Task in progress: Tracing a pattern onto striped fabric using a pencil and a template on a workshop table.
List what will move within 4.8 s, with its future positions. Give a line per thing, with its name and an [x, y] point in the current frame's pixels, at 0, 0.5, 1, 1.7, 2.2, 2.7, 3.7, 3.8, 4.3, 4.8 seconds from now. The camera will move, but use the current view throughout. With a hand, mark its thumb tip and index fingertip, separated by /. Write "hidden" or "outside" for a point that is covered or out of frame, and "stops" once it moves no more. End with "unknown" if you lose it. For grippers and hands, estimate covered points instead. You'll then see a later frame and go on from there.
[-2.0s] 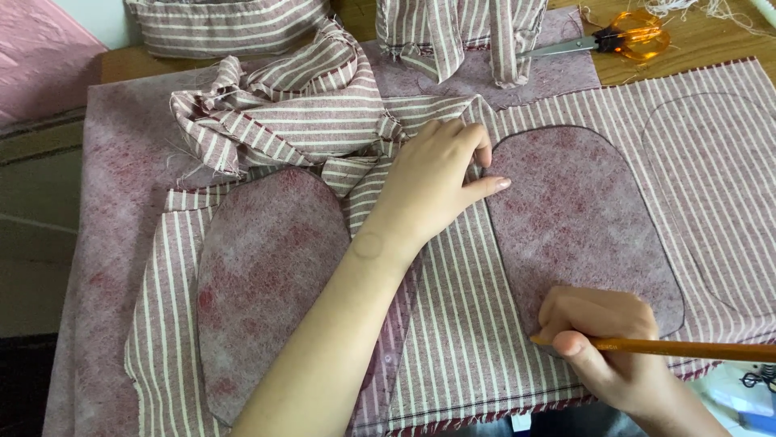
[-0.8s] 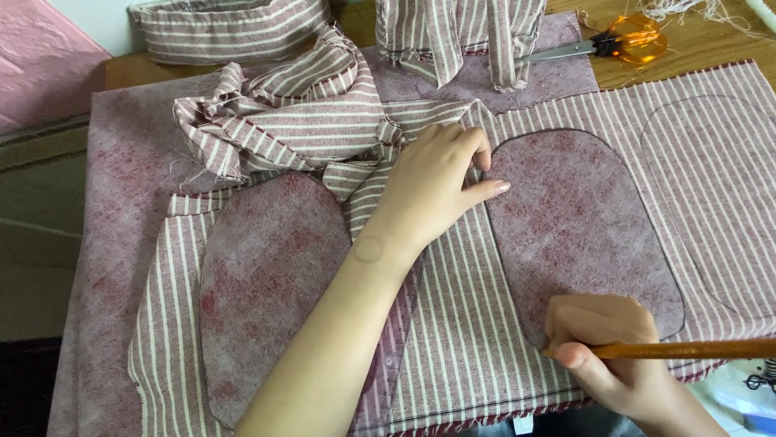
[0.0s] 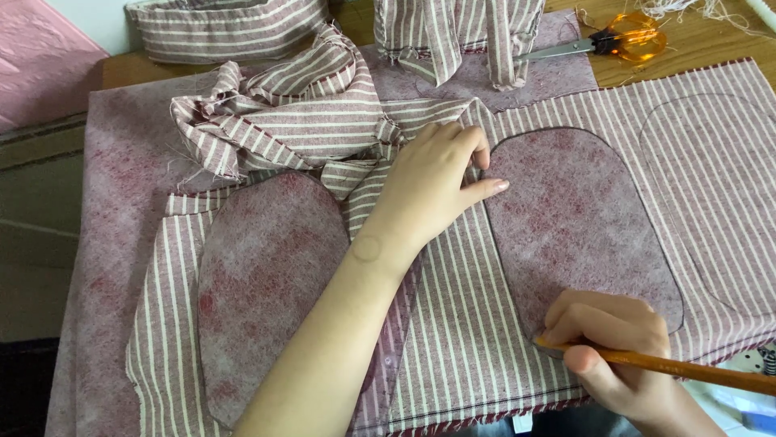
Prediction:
orange pencil: [669, 367] [667, 357] [680, 347] [656, 344] [657, 349] [666, 344] [682, 326] [690, 305] [695, 277] [680, 230]
left hand: [501, 192]/[478, 171] [501, 192]/[478, 172] [501, 192]/[478, 171] [502, 191]/[478, 172] [501, 192]/[478, 171] [502, 191]/[479, 171] [503, 190]/[480, 172] [503, 190]/[479, 172] [505, 190]/[481, 173] [516, 186]/[482, 175]
right hand: [578, 360]/[559, 350] [566, 351]/[557, 354] [570, 348]/[574, 361] [556, 320]/[538, 320] [557, 332]/[542, 332] [571, 340]/[557, 350] [604, 328]/[573, 348] [618, 310]/[579, 339] [627, 254]/[567, 287] [530, 230]/[523, 256]

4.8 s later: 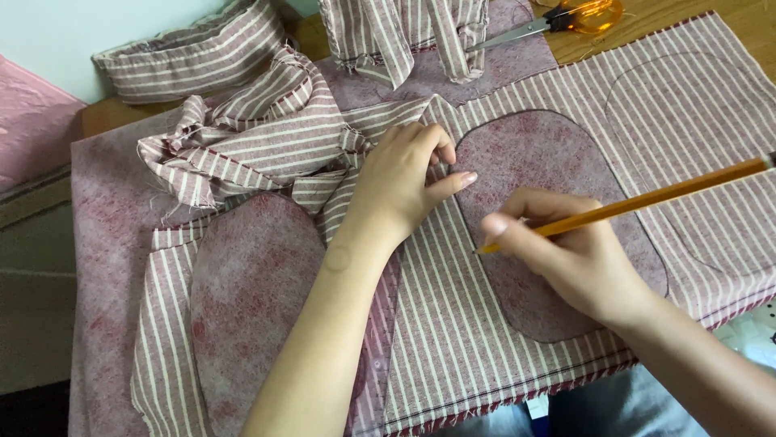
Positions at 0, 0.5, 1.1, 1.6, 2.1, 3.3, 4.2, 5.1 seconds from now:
orange pencil: [635, 203] [635, 192] [620, 242] [610, 242] [605, 240] [627, 251] [632, 245] [625, 243]
right hand: [492, 221]/[491, 247] [487, 214]/[497, 252] [480, 240]/[516, 268] [475, 244]/[517, 270] [472, 253]/[517, 277] [484, 246]/[529, 280] [487, 256]/[540, 291] [486, 255]/[541, 290]

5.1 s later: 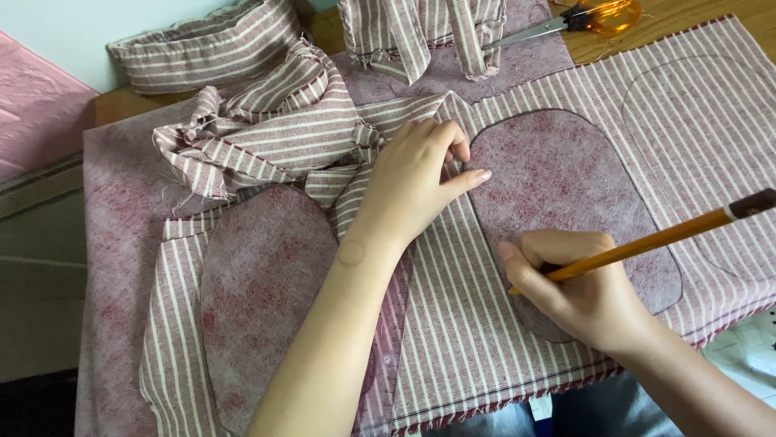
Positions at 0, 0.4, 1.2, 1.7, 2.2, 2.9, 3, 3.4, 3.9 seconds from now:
orange pencil: [645, 244] [644, 245] [637, 249] [628, 245] [645, 172] [623, 197] [620, 198] [612, 199] [604, 199]
right hand: [501, 254]/[556, 289] [501, 254]/[555, 290] [501, 263]/[559, 295] [501, 268]/[550, 306] [527, 189]/[524, 227] [493, 209]/[527, 239] [492, 211]/[526, 240] [488, 214]/[525, 245] [486, 221]/[523, 252]

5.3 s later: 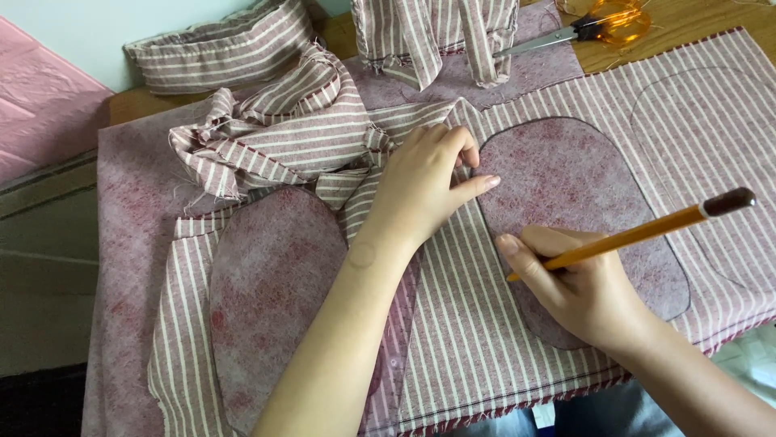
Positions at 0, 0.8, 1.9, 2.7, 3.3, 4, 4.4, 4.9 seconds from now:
orange pencil: [630, 235] [647, 253] [655, 268] outside outside outside outside outside
left hand: [495, 186]/[471, 170] [495, 186]/[469, 170] [493, 188]/[469, 170] [488, 189]/[466, 169] [492, 187]/[487, 169] [504, 189]/[519, 174] [518, 190]/[527, 172] [639, 224]/[615, 145]
right hand: [505, 248]/[544, 282] [515, 261]/[552, 291] [515, 269]/[555, 302] [752, 225]/[766, 216] outside outside outside outside/[732, 103]

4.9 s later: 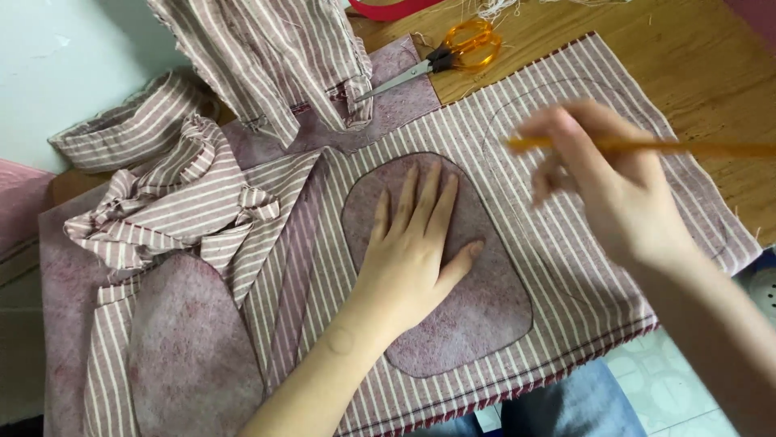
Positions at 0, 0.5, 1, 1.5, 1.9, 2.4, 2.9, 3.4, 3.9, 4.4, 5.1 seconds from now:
orange pencil: [655, 146] [532, 55] [518, 65] [510, 68] [505, 70] [497, 70] [518, 59] [514, 59] [514, 55] [521, 60] [506, 66]
right hand: [551, 126]/[522, 138] [432, 86]/[450, 125] [428, 101]/[445, 140] [424, 107]/[460, 136] [424, 109]/[467, 132] [423, 118]/[473, 135] [430, 87]/[452, 113] [420, 93]/[457, 133] [420, 92]/[457, 136] [418, 99]/[470, 121] [426, 107]/[472, 134]

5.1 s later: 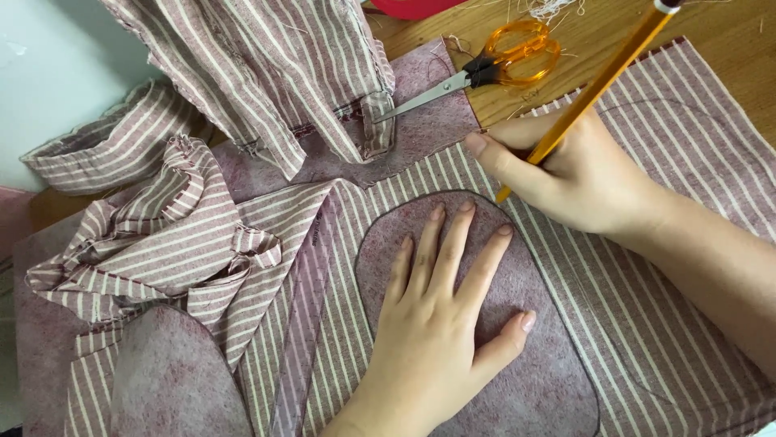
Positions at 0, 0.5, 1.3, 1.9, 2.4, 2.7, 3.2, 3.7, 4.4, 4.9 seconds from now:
orange pencil: [588, 97] [572, 91] [612, 86] [549, 72] [554, 72] [561, 77] [561, 82] [582, 72] [567, 72] [567, 84]
right hand: [469, 146]/[529, 181] [469, 155]/[534, 182] [469, 135]/[461, 123] [468, 157]/[499, 174] [464, 159]/[489, 172] [462, 166]/[478, 170] [463, 167]/[478, 169] [473, 149]/[478, 155] [466, 168]/[478, 174] [460, 175]/[472, 181]

